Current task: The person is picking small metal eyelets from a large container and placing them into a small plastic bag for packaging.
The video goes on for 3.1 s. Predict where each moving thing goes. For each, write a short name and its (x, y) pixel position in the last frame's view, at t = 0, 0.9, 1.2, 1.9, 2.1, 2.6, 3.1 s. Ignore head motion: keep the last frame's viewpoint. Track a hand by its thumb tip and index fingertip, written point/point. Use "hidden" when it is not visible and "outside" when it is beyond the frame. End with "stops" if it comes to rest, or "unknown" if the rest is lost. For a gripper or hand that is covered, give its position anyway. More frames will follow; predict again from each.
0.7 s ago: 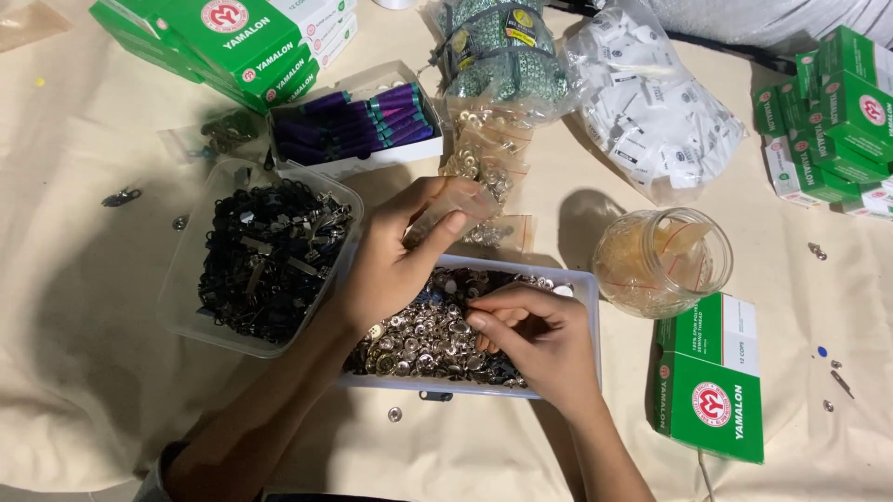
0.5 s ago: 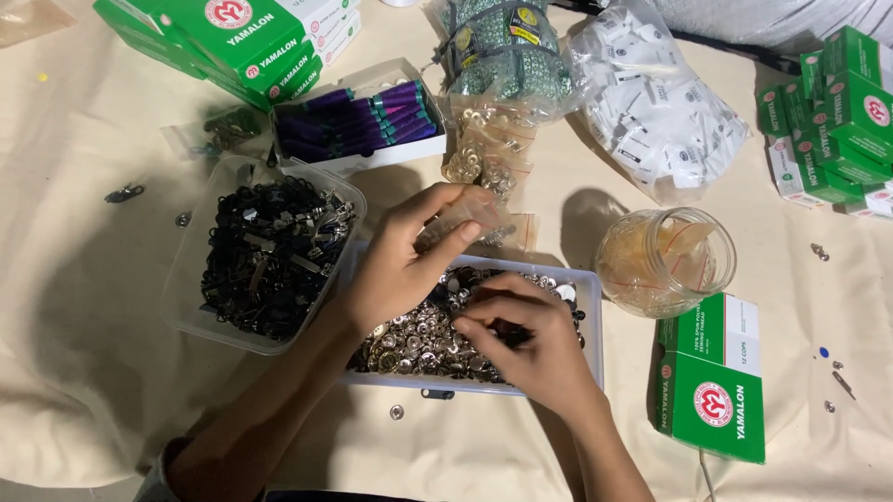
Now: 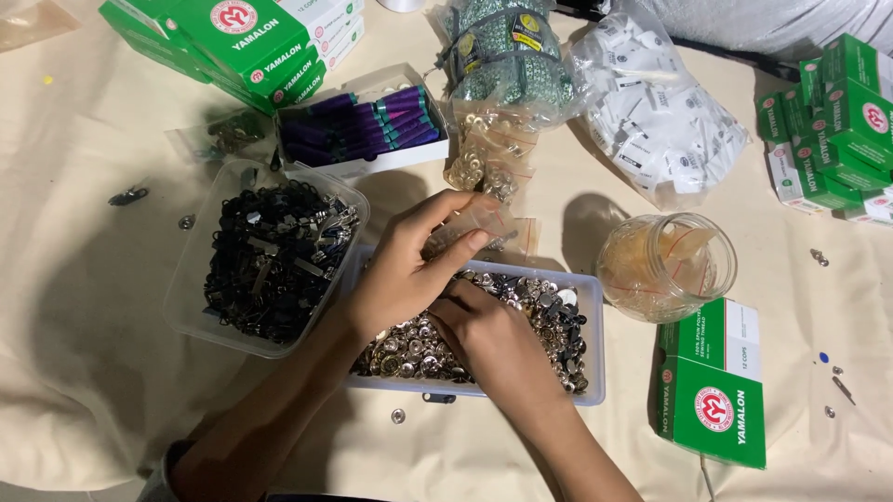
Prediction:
small clear plastic bag: (470, 227) (479, 239) (477, 234) (469, 226) (471, 227) (498, 267) (489, 272)
small metal eyelet: hidden hidden hidden hidden hidden (542, 263) (512, 265)
left hand: (484, 229)/(497, 199) (482, 240)/(507, 224) (477, 233)/(504, 214) (468, 220)/(494, 204) (467, 221)/(492, 206) (503, 270)/(519, 249) (509, 291)/(522, 253)
right hand: (437, 319)/(430, 317) (514, 290)/(527, 295) (522, 295)/(540, 281) (431, 323)/(427, 318) (432, 320)/(427, 319) (536, 276)/(555, 258) (525, 279)/(523, 270)

